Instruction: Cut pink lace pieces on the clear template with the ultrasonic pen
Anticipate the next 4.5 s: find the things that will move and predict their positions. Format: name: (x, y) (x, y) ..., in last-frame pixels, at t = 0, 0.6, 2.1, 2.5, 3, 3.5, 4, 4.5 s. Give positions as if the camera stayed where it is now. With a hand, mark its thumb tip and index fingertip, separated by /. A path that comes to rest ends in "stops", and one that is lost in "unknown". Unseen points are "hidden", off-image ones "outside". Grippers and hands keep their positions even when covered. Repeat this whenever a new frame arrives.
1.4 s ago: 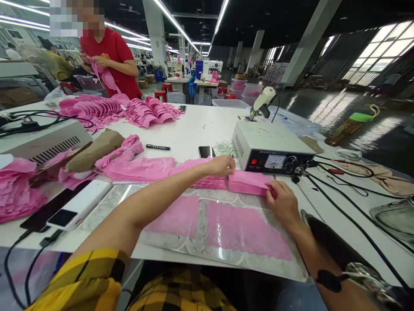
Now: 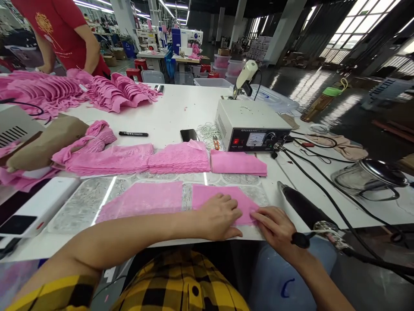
plain pink fabric strip: (223, 202) (222, 200) (223, 213) stops
sheer pink lace piece: (146, 200) (146, 200) (147, 209) (158, 208) (158, 207) (161, 208) (158, 208) (156, 206)
left hand: (239, 235)/(232, 218) (249, 215)/(247, 217) (132, 182)/(132, 193) (116, 202)/(123, 209) (121, 215)/(123, 219) (141, 195)/(140, 199) (134, 210)/(142, 205) (127, 221)/(143, 215)
right hand: (260, 218)/(248, 214) (261, 218)/(251, 211) (189, 197)/(191, 193) (186, 196)/(189, 199) (178, 190)/(181, 186) (175, 204)/(176, 203) (177, 210)/(176, 206) (191, 208)/(191, 207)

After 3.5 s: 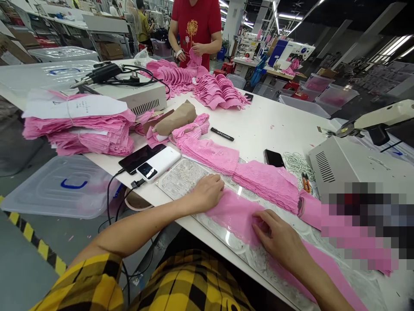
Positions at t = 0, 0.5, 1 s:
left hand: (221, 190)/(219, 194) (217, 203)/(223, 202) (212, 210)/(225, 214)
right hand: (255, 223)/(252, 220) (259, 231)/(253, 225) (283, 243)/(276, 239)

